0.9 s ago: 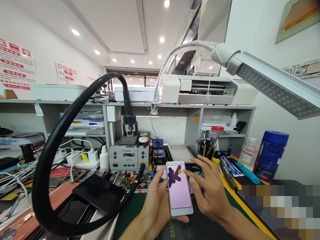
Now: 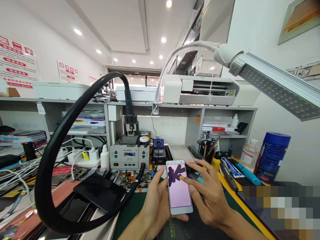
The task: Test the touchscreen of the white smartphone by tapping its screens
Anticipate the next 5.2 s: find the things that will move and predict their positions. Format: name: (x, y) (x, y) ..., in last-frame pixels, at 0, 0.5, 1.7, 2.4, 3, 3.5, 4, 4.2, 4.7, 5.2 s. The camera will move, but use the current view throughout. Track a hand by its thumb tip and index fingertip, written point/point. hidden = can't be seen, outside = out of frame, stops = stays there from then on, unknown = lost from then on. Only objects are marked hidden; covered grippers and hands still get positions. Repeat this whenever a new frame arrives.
left hand: (164, 166)/(185, 173) (166, 167)/(186, 173) (162, 165)/(184, 172) (164, 166)/(181, 170) (163, 166)/(179, 170) (163, 166)/(180, 171) (162, 166)/(180, 170) (163, 166)/(181, 171) stops
right hand: (194, 186)/(184, 180) (196, 184)/(186, 178) (197, 186)/(188, 183) (187, 200)/(174, 193) (185, 207)/(171, 202) (188, 212)/(174, 208) (189, 208)/(175, 205) (190, 202)/(178, 198) (190, 198)/(179, 192) (191, 198)/(180, 194)

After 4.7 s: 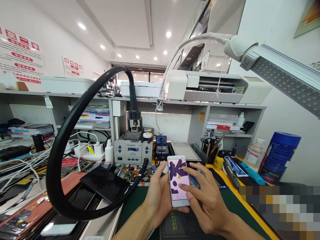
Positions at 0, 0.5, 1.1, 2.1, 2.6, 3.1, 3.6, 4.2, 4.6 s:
right hand: (193, 194)/(182, 188) (193, 194)/(183, 189) (195, 188)/(184, 183) (196, 192)/(187, 189) (194, 202)/(183, 199) (196, 195)/(186, 192) (196, 187)/(187, 181) (195, 183)/(185, 175) (197, 185)/(187, 183)

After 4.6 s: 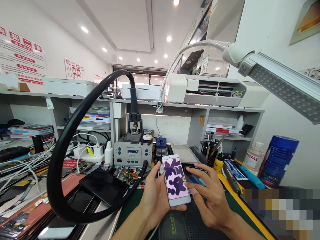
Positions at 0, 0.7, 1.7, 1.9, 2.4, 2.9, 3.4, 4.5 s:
left hand: (162, 161)/(183, 170) (160, 160)/(179, 169) (163, 160)/(180, 165) (163, 162)/(182, 168) (167, 164)/(183, 168) stops
right hand: (196, 188)/(187, 186) (194, 195)/(185, 193) (188, 199)/(178, 170) (182, 206)/(175, 175) (178, 198)/(176, 175) stops

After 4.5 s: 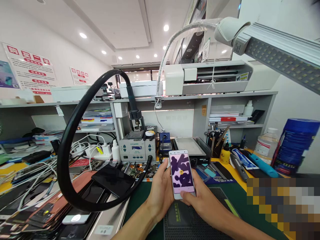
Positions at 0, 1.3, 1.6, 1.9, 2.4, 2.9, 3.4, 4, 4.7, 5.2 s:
left hand: (168, 158)/(185, 161) (166, 157)/(185, 162) (167, 157)/(187, 163) (168, 158)/(189, 164) (168, 158)/(188, 163) (168, 157)/(189, 164) (169, 158)/(188, 163) (167, 158)/(189, 165) (168, 158)/(189, 164) (170, 160)/(189, 167)
right hand: (181, 188)/(179, 169) (183, 190)/(176, 170) (184, 172)/(176, 170) (186, 171)/(177, 172) (184, 177)/(177, 175) (186, 172)/(179, 175) (181, 179)/(177, 175) (185, 175)/(180, 171) (196, 169)/(192, 166) (196, 175)/(193, 176)

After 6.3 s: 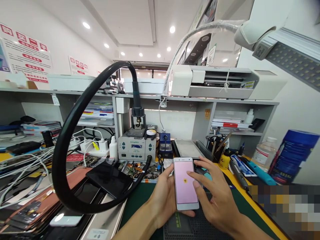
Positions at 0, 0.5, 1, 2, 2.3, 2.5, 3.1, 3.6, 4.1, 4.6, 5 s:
white smartphone: (186, 183) (190, 188) (192, 189) (191, 189) (192, 189) (191, 189) (192, 189) (192, 189) (191, 189) stops
left hand: (175, 162)/(195, 173) (179, 166)/(199, 174) (180, 167)/(200, 175) (181, 167)/(199, 175) (181, 167)/(201, 176) (181, 168)/(200, 176) (181, 168)/(202, 176) (180, 168)/(201, 177) (181, 168)/(200, 177) (180, 167)/(200, 175) (179, 166)/(199, 175)
right hand: (198, 184)/(189, 175) (194, 189)/(183, 174) (194, 190)/(183, 171) (194, 189)/(182, 172) (195, 187)/(183, 171) (196, 186)/(184, 171) (194, 188)/(184, 169) (198, 189)/(186, 179) (194, 192)/(182, 179) (198, 186)/(187, 176) (199, 183)/(190, 167)

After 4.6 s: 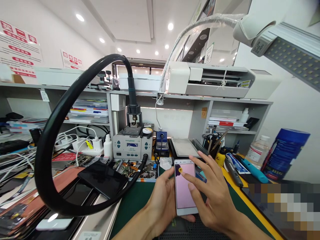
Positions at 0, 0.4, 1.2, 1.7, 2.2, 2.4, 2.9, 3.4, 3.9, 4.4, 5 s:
right hand: (194, 184)/(183, 175) (195, 182)/(186, 166) (196, 184)/(184, 173) (199, 177)/(189, 163) (195, 181)/(185, 166) (194, 181)/(184, 166) (196, 181)/(185, 167) (195, 184)/(183, 172) (199, 181)/(189, 170) (194, 187)/(182, 176) (201, 180)/(192, 173)

